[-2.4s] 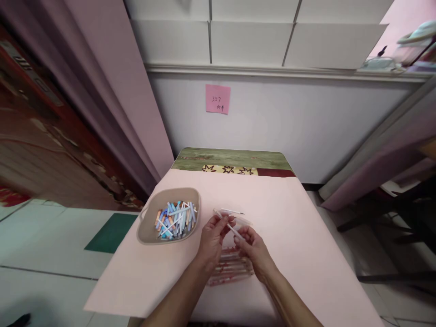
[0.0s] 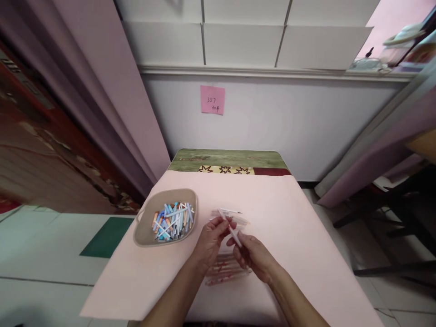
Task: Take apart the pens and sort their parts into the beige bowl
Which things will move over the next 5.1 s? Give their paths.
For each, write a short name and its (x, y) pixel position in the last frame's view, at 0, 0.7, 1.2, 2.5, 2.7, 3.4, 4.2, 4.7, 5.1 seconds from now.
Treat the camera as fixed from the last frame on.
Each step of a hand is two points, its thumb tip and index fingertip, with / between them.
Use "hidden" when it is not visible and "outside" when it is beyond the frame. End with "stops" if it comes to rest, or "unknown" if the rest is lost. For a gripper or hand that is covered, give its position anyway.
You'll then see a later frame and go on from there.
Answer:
pale blue and white pen: hidden hidden hidden (233, 252) (233, 252) (233, 252) (233, 252) (228, 231) (224, 217)
thin white ink refill: hidden hidden hidden hidden (229, 211) (219, 216) (220, 218) (223, 216) hidden
left hand: (230, 222)/(232, 221) (228, 218)/(228, 217) (229, 218)/(229, 217) (219, 232)/(223, 226) (219, 236)/(221, 222) (207, 228)/(214, 219) (214, 234)/(218, 233) (212, 238)/(214, 230) (223, 211)/(225, 210)
right hand: (238, 231)/(230, 243) (237, 232)/(236, 237) (238, 232)/(237, 240) (247, 230)/(248, 229) (250, 227)/(250, 226) (233, 229)/(229, 219) (236, 221)/(233, 219) (239, 235)/(236, 234) (230, 215)/(223, 227)

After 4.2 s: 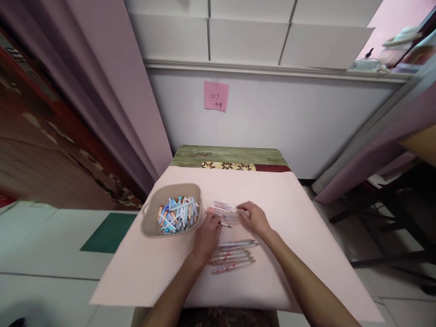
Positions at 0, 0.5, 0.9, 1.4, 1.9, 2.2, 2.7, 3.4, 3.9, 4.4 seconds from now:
pale blue and white pen: (236, 243) (233, 222) (229, 209) (228, 208) (227, 213) (225, 213) (227, 214) (246, 206) (232, 212) hidden
thin white ink refill: hidden hidden hidden hidden hidden hidden hidden (229, 215) (235, 230) (230, 218)
left hand: (219, 225)/(223, 225) (218, 228)/(220, 221) (229, 202)/(231, 202) (229, 204)/(229, 205) (227, 209)/(226, 209) (225, 208)/(223, 207) (226, 209)/(224, 208) (222, 217)/(222, 215) (228, 227)/(223, 218) (221, 221)/(222, 215)
right hand: (240, 213)/(237, 211) (244, 225)/(241, 225) (235, 206)/(229, 218) (236, 211)/(236, 219) (236, 215)/(233, 223) (236, 217)/(234, 222) (237, 212)/(233, 225) (244, 207)/(246, 206) (239, 214)/(237, 212) (237, 221)/(234, 216)

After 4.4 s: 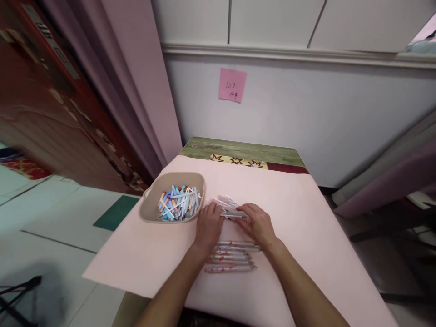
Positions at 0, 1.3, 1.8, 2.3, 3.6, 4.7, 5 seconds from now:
white patterned pen: (238, 243) (228, 215) (229, 215) (228, 213) (208, 205) hidden hidden
pale blue and white pen: (240, 248) (240, 248) (240, 248) (240, 248) (240, 248) (242, 246) (237, 235)
left hand: (221, 217)/(223, 210) (228, 208)/(228, 208) (226, 207)/(227, 207) (226, 207)/(224, 206) (216, 209)/(215, 209) (225, 243)/(227, 241) (223, 233)/(227, 234)
right hand: (238, 219)/(236, 213) (231, 224)/(235, 223) (236, 215)/(236, 224) (234, 222)/(241, 219) (253, 204)/(255, 209) (240, 219)/(238, 215) (242, 214)/(240, 214)

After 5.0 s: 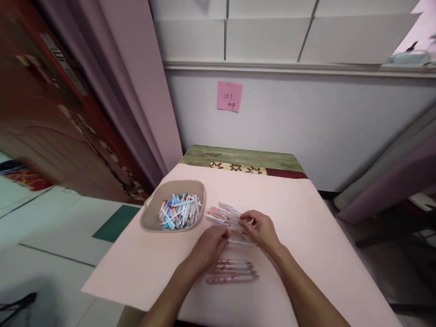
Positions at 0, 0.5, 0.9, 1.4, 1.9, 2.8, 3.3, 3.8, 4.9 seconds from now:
pale blue and white pen: (238, 242) (230, 220) (231, 219) (228, 216) (226, 215) (238, 208) (233, 218) hidden hidden
left hand: (224, 241)/(228, 242) (220, 208)/(222, 212) (231, 213)/(230, 213) (228, 209)/(227, 209) (228, 210)/(226, 209) (221, 217)/(220, 217) (223, 225)/(227, 220) (216, 210)/(221, 215) (217, 231)/(219, 231)
right hand: (242, 221)/(241, 220) (238, 224)/(235, 225) (238, 223)/(230, 238) (238, 219)/(235, 233) (237, 223)/(235, 226) (246, 216)/(248, 220) (238, 224)/(239, 224) (251, 219)/(252, 220) (239, 245)/(241, 246)

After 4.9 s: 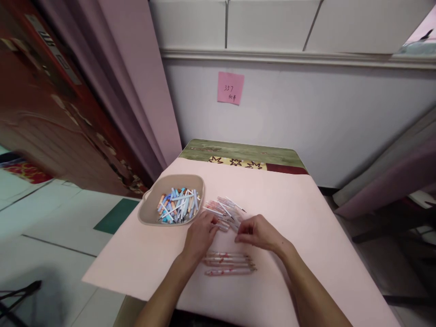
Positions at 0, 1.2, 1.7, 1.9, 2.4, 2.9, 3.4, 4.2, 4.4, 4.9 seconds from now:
pink patterned pen: (228, 254) (229, 215) (227, 218) (228, 217) (229, 216) (228, 216) (229, 215) (214, 212) hidden hidden
left hand: (216, 226)/(218, 226) (228, 216)/(228, 209) (224, 211)/(224, 213) (225, 211)/(225, 211) (224, 210)/(224, 211) (223, 210)/(222, 210) (223, 210)/(222, 209) (222, 213)/(222, 209) (219, 219)/(223, 220) (220, 239)/(222, 237)
right hand: (237, 240)/(240, 240) (238, 220)/(237, 223) (230, 229)/(237, 226) (235, 217)/(234, 230) (234, 221)/(236, 222) (236, 217)/(237, 225) (238, 214)/(235, 228) (245, 216)/(245, 217) (246, 217)/(246, 217) (250, 218)/(249, 216)

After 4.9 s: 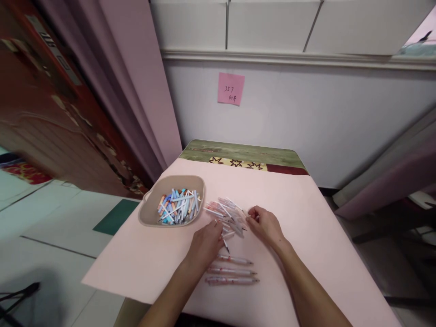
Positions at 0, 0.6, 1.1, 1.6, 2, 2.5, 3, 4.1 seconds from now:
white pen with red pattern: (233, 260) (233, 260) (233, 252) (227, 216) (228, 219) (231, 218) (230, 217) (206, 207)
thin white ink refill: (225, 243) (229, 231) (229, 231) hidden hidden hidden hidden hidden
left hand: (221, 240)/(223, 238) (220, 238)/(223, 235) (216, 250)/(222, 250) (221, 211)/(220, 208) (228, 215)/(230, 211) (228, 212)/(228, 211) (227, 212)/(227, 210) (217, 210)/(214, 208)
right hand: (251, 219)/(250, 217) (252, 212)/(246, 209) (248, 209)/(243, 204) (237, 219)/(233, 233) (235, 222)/(230, 236) (235, 224)/(235, 228) (238, 215)/(234, 229) (246, 219)/(247, 221)

